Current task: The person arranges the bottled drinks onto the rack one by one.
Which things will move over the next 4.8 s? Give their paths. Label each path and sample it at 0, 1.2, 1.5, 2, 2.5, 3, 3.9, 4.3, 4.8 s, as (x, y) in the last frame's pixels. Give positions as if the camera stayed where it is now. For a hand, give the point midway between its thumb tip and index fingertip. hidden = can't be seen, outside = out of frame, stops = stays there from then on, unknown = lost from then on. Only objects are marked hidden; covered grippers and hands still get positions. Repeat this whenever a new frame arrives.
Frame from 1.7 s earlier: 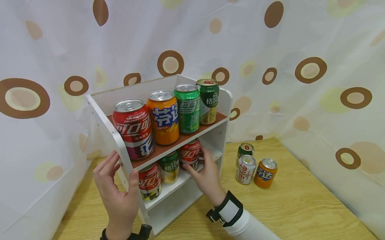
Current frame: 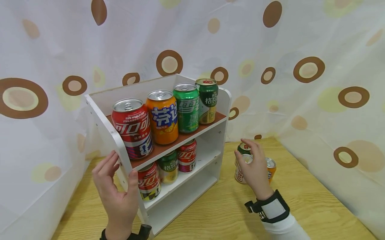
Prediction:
orange Fanta can: (271, 170) (264, 172) (265, 172) (265, 172) (265, 172) (266, 172) (268, 161) (265, 152) (251, 145)
right hand: (241, 145) (269, 162) (270, 163) (269, 166) (267, 167) (268, 166) (269, 155) (266, 146) (252, 140)

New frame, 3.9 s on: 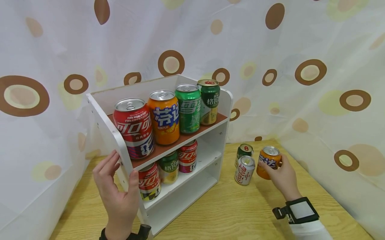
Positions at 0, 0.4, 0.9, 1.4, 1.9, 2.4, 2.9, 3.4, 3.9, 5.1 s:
orange Fanta can: (268, 163) (266, 154) (253, 146) (235, 147) (225, 147) (216, 147) (210, 148) (208, 147) stops
right hand: (269, 157) (266, 148) (252, 141) (236, 141) (225, 142) (217, 142) (211, 141) (209, 139) (210, 138) (213, 143)

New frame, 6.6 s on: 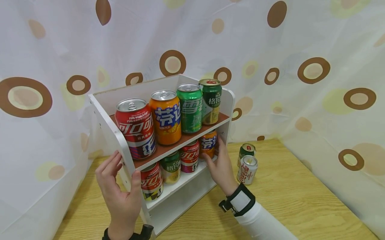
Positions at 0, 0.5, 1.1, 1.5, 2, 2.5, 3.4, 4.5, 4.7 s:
right hand: (213, 142) (213, 143) (213, 143) (212, 145) (211, 145) (212, 146) (245, 153) (251, 165) (251, 166)

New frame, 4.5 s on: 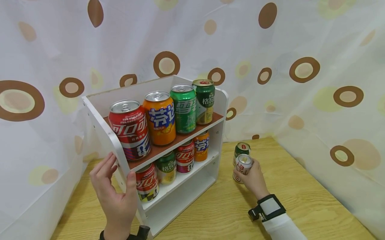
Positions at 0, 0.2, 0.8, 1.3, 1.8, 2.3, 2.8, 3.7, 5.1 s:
silver-white Coca-Cola can: (242, 168) (242, 168) (243, 167) (239, 163) (225, 173) (216, 176) (206, 177) (197, 181) (195, 181)
right hand: (246, 163) (246, 164) (246, 163) (243, 160) (229, 168) (220, 170) (209, 171) (200, 173) (200, 167)

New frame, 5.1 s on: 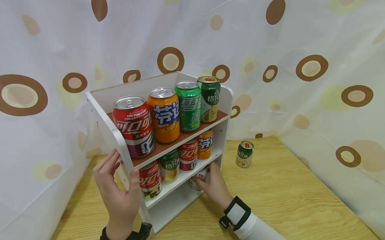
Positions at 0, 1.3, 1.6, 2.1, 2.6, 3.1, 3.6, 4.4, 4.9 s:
silver-white Coca-Cola can: (198, 179) (196, 181) (196, 181) (193, 183) (188, 187) (182, 193) (175, 197) (163, 207) (157, 212)
right hand: (203, 165) (202, 165) (202, 167) (200, 168) (195, 171) (188, 177) (182, 182) (171, 190) (165, 195)

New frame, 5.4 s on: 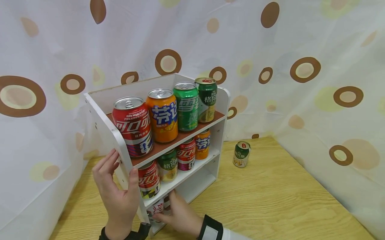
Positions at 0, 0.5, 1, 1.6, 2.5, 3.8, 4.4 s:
right hand: (162, 196) (171, 191) (199, 181) (228, 167) (246, 148) stops

